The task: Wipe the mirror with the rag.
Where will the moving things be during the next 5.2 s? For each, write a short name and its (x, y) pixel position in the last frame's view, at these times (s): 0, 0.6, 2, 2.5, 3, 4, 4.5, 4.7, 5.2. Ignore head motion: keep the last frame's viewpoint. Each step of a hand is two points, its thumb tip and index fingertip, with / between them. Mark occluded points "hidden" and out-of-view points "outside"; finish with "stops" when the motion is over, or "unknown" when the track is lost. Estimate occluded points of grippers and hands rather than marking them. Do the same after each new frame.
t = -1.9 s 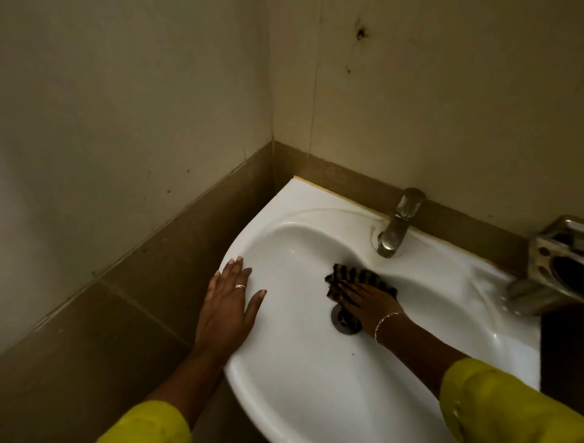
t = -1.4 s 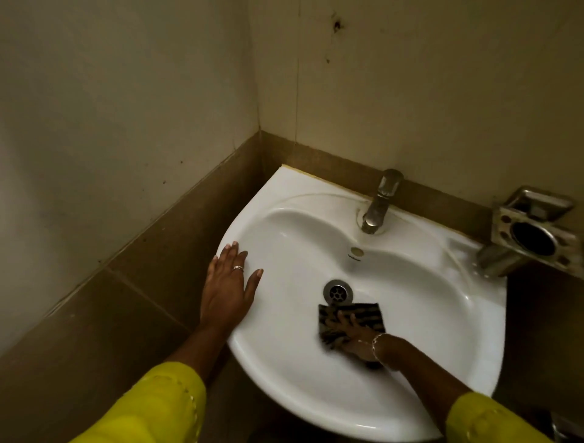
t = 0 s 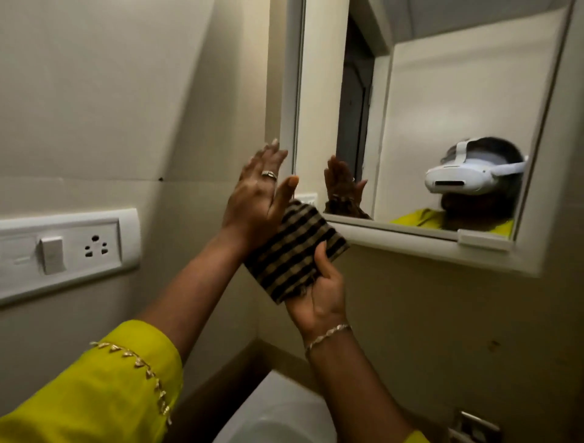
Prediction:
black and brown checkered rag: (296, 250) (460, 11) outside outside outside outside outside outside outside
left hand: (297, 173)/(284, 146) (349, 24)/outside unknown
right hand: (317, 240)/(287, 227) outside outside outside outside outside outside outside outside

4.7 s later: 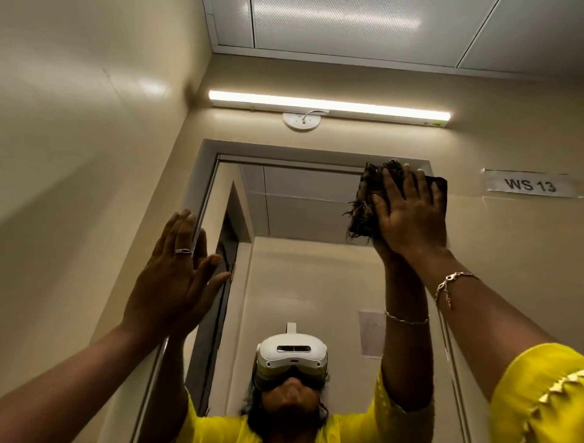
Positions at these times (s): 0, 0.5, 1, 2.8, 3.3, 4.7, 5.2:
black and brown checkered rag: (398, 202) (299, 195) (236, 196) (269, 224) (231, 227) (342, 249) (228, 243)
right hand: (374, 195)/(385, 168) (276, 186)/(292, 156) (206, 188)/(218, 158) (242, 215)/(258, 180) (198, 226)/(206, 187) (315, 244)/(337, 216) (192, 235)/(213, 195)

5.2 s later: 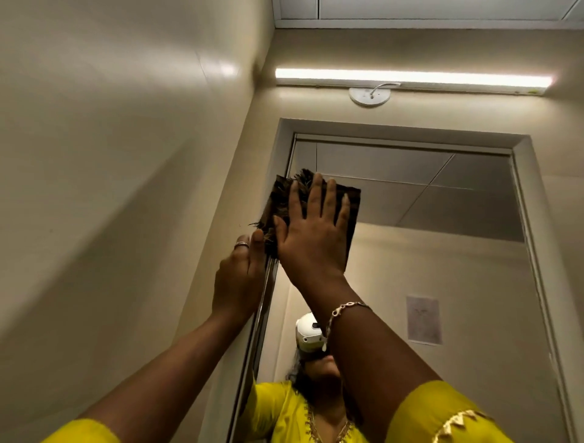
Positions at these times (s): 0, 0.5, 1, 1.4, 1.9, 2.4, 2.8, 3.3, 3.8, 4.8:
black and brown checkered rag: (310, 220) (352, 230) (475, 249) (504, 255) (341, 252) (307, 249) (374, 270) (518, 284) (451, 292) (345, 297)
left hand: (259, 233)/(266, 249) (266, 232)/(256, 243) (298, 252)/(255, 221) (299, 258)/(256, 218) (288, 253)/(254, 217) (279, 249)/(255, 217) (308, 263)/(260, 222) (297, 264)/(252, 232) (301, 277)/(259, 248) (293, 293)/(257, 244)
right hand: (278, 212)/(296, 174) (328, 223)/(336, 190) (451, 244)/(457, 207) (471, 247)/(485, 213) (311, 247)/(327, 215) (277, 243)/(291, 214) (348, 262)/(357, 226) (489, 277)/(495, 237) (418, 282)/(434, 245) (315, 297)/(326, 253)

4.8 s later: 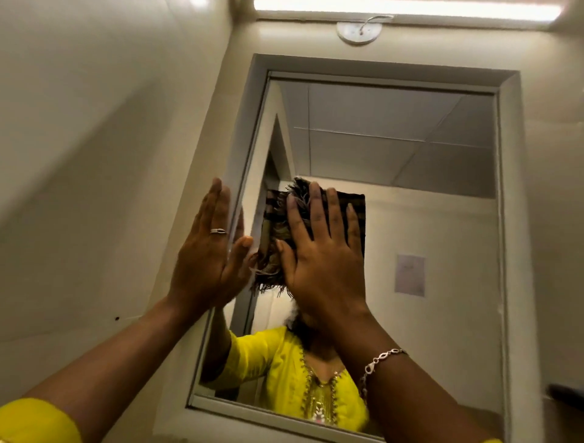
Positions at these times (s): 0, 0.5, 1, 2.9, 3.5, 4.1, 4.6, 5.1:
black and brown checkered rag: (312, 238) (464, 269) (465, 277) (486, 348) (313, 349) (245, 355) (265, 372) (335, 396)
right hand: (283, 238)/(296, 196) (434, 267)/(445, 221) (433, 270)/(447, 227) (447, 338)/(463, 290) (278, 343)/(295, 292) (206, 361)/(216, 304) (236, 397)/(217, 348) (333, 428)/(288, 401)

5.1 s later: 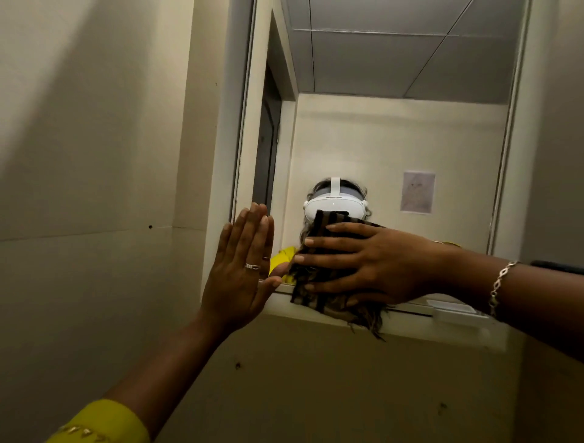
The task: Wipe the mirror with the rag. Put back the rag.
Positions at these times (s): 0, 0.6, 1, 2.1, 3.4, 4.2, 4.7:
black and brown checkered rag: (342, 269) (442, 276) (463, 283) (559, 294) outside outside outside
left hand: (280, 265)/(268, 213) (349, 298)/(332, 241) (350, 300)/(342, 242) (460, 325)/(433, 244) outside outside outside
right hand: (340, 291)/(304, 275) (439, 305)/(403, 288) (471, 328)/(434, 290) (559, 303)/(523, 275) outside outside outside

